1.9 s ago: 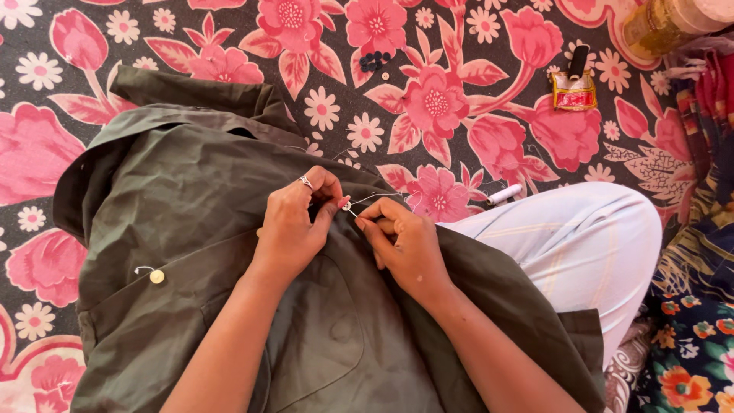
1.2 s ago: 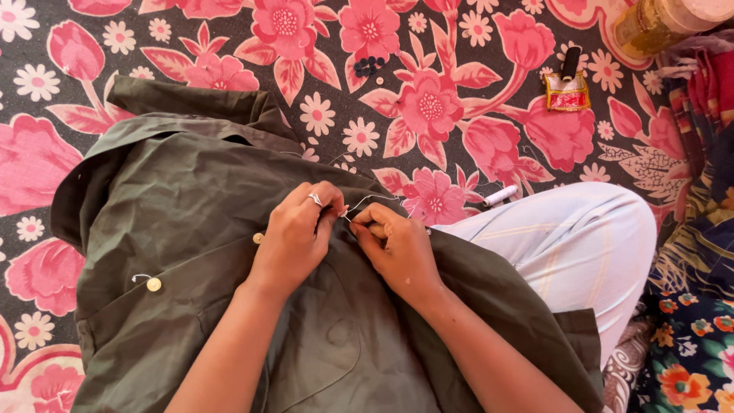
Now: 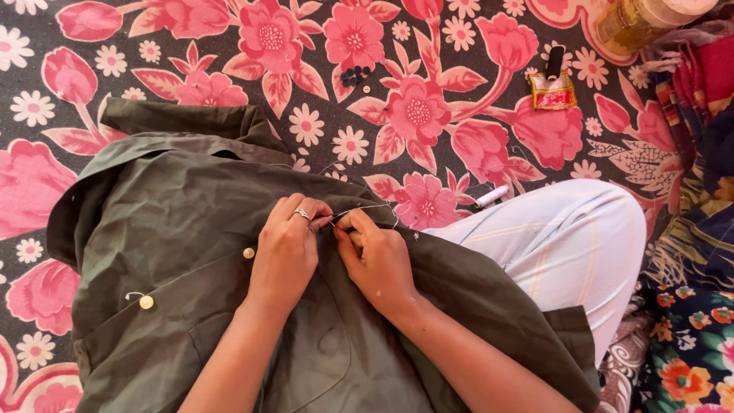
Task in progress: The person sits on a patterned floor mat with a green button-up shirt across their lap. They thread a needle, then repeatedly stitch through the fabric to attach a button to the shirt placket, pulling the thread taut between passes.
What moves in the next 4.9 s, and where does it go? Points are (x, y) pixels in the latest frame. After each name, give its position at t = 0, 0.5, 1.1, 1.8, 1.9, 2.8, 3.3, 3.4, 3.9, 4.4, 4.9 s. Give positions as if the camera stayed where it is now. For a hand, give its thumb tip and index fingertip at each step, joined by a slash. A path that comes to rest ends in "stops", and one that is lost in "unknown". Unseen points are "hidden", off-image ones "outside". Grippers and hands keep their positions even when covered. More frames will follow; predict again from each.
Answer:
olive green button-up shirt: (298, 294) (302, 293) (298, 294) (301, 296) (303, 297) (308, 308) (299, 299) (300, 298) (301, 296) (298, 295) (294, 295)
sewing needle with white thread: (334, 225) (336, 221) (330, 230) (318, 203) (326, 205) (444, 134) (471, 122) (498, 112) (542, 112) (446, 123) (342, 231)
small cream button: hidden hidden hidden hidden hidden hidden hidden hidden (329, 218) (328, 226) (329, 244)
left hand: (314, 222)/(324, 215) (317, 224)/(329, 217) (312, 224)/(324, 212) (309, 224)/(323, 213) (318, 229)/(333, 217) (329, 242)/(347, 236) (316, 218)/(321, 215) (315, 216)/(320, 213) (319, 215)/(320, 213) (322, 224)/(322, 223) (323, 241)/(324, 234)
right hand: (339, 233)/(344, 231) (338, 226)/(341, 224) (339, 249)/(333, 224) (444, 242)/(433, 204) (475, 198)/(456, 177) (439, 134)/(442, 141) (482, 115)/(483, 124) (504, 109)/(506, 106) (563, 110)/(554, 109) (454, 135)/(450, 129) (350, 235)/(356, 229)

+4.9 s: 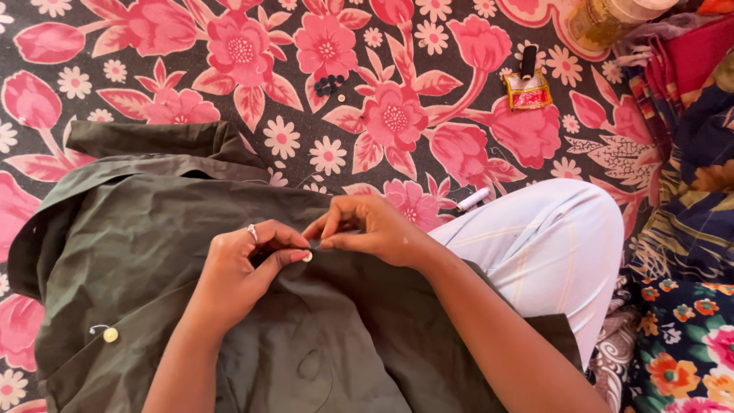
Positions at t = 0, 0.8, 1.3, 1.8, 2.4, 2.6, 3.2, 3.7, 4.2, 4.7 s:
sewing needle with white thread: (319, 242) (326, 243) (325, 243) (322, 247) (364, 177) (343, 211) (317, 252) (318, 253) (315, 253) (315, 248)
left hand: (300, 253)/(300, 246) (320, 281)/(297, 258) (316, 271)/(303, 250) (312, 261)/(305, 251) (308, 265)/(303, 255) (302, 264)/(297, 256) (301, 265)/(304, 252) (299, 269)/(306, 254) (300, 269)/(305, 253) (304, 263)/(305, 245)
right hand: (327, 245)/(333, 239) (342, 240)/(340, 239) (343, 238)/(339, 236) (350, 236)/(342, 234) (379, 180)/(368, 172) (374, 208)/(352, 201) (347, 245)/(325, 245) (331, 252)/(322, 253) (323, 254)/(318, 252) (327, 248)/(318, 244)

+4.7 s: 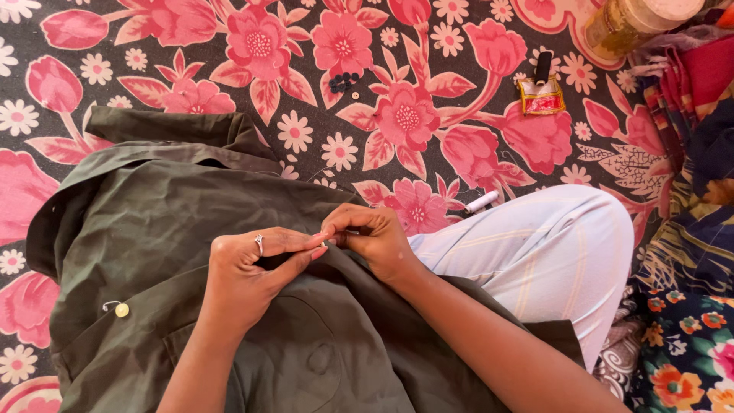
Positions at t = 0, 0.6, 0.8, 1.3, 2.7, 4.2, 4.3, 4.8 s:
olive green button-up shirt: (283, 298) (281, 299) (283, 298) (284, 299) (305, 328) (278, 310) (280, 310) (279, 298)
sewing needle with white thread: (325, 240) (325, 236) (323, 237) (324, 239) (374, 247) (425, 176) (454, 205) (589, 91)
small cream button: (323, 245) (322, 242) (320, 242) (318, 241) (329, 247) (313, 232) stops
left hand: (315, 252)/(317, 235) (316, 246)/(316, 230) (314, 249)/(315, 233) (313, 246)/(312, 236) (322, 256)/(319, 244) (305, 235)/(306, 224) stops
right hand: (336, 241)/(328, 236) (337, 238)/(323, 235) (338, 236)/(328, 233) (338, 244)/(325, 238) (369, 236)/(371, 214) (446, 165)/(447, 172) (462, 184)/(468, 190) (608, 81)/(606, 86)

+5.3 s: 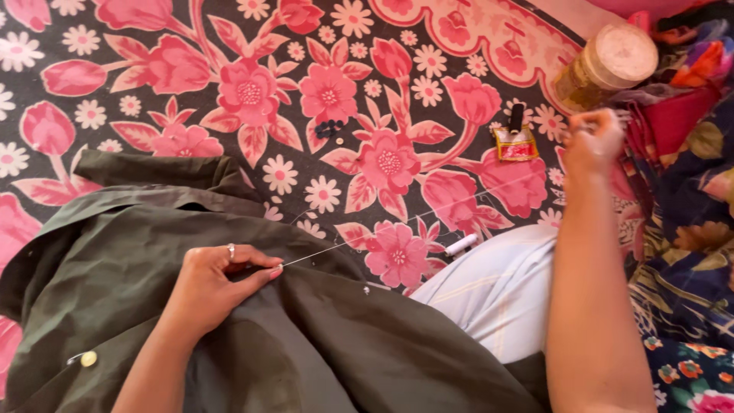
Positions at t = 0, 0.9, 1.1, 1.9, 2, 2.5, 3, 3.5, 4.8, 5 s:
olive green button-up shirt: (247, 330) (251, 311) (243, 310) (263, 349) (262, 351) (248, 349) (244, 346) (242, 348) stops
sewing needle with white thread: (573, 124) (539, 132) (546, 138) (395, 228) (354, 256) (288, 274) (296, 272) (293, 271) (273, 279) (278, 279)
left hand: (274, 271)/(273, 264) (271, 279)/(272, 270) (268, 276)/(269, 272) (278, 274)/(283, 270) (276, 272)/(283, 269) (268, 268)/(274, 266) (276, 277)/(271, 276) (268, 268)/(263, 268) (263, 265)/(255, 264) (265, 268)/(256, 268)
right hand: (571, 121)/(578, 120) (541, 139)/(534, 131) (551, 141)/(549, 132) (416, 239)/(409, 231) (364, 259)/(364, 254) (297, 274)/(300, 268) (304, 263)/(307, 262) (317, 264)/(317, 262) (279, 290)/(288, 289) (282, 289)/(291, 287)

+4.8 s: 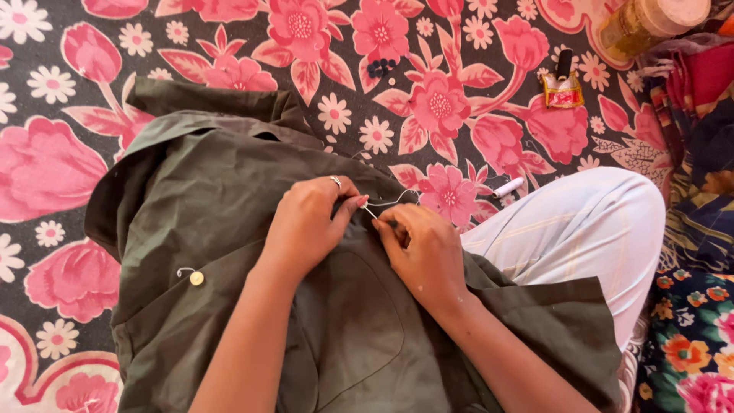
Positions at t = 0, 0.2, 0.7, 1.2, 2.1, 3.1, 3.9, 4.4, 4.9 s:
olive green button-up shirt: (335, 273) (339, 273) (346, 273) (354, 272) (344, 278) (338, 278) (340, 285) (340, 273) (343, 277)
sewing needle with white thread: (370, 212) (372, 213) (371, 207) (374, 199) (366, 178) (361, 175) (445, 110) (506, 103) (530, 117)
small cream button: (364, 204) (365, 203) (368, 199) (377, 197) (371, 200) (366, 197) (369, 205) (361, 195) (361, 198)
left hand: (361, 198)/(351, 199) (363, 201)/(354, 201) (364, 203)/(358, 202) (368, 201)/(368, 194) (354, 206)/(364, 198) (342, 207)/(355, 200) (353, 202)/(355, 201) (352, 190)/(345, 192) (355, 198)/(346, 202)
right hand: (377, 222)/(385, 221) (376, 223)/(384, 222) (374, 214)/(381, 216) (380, 227)/(381, 203) (373, 221)/(379, 207) (398, 183)/(404, 168) (442, 107)/(443, 110) (509, 100)/(507, 104) (541, 112)/(539, 109)

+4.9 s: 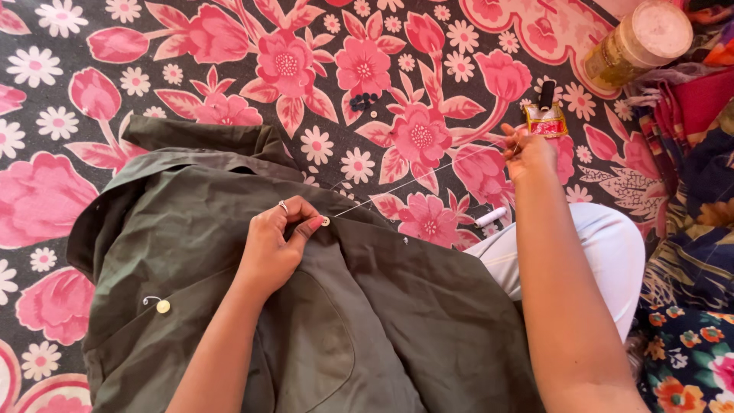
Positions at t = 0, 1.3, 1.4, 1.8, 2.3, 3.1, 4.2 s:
sewing needle with white thread: (509, 134) (338, 222) (340, 221) (338, 221) (338, 220) (333, 218) (317, 218)
right hand: (520, 129)/(518, 127) (367, 220)/(342, 216) (369, 221)/(345, 217) (348, 226)/(340, 223) (353, 227)/(338, 221) (336, 228)/(328, 228) (322, 218)/(322, 210)

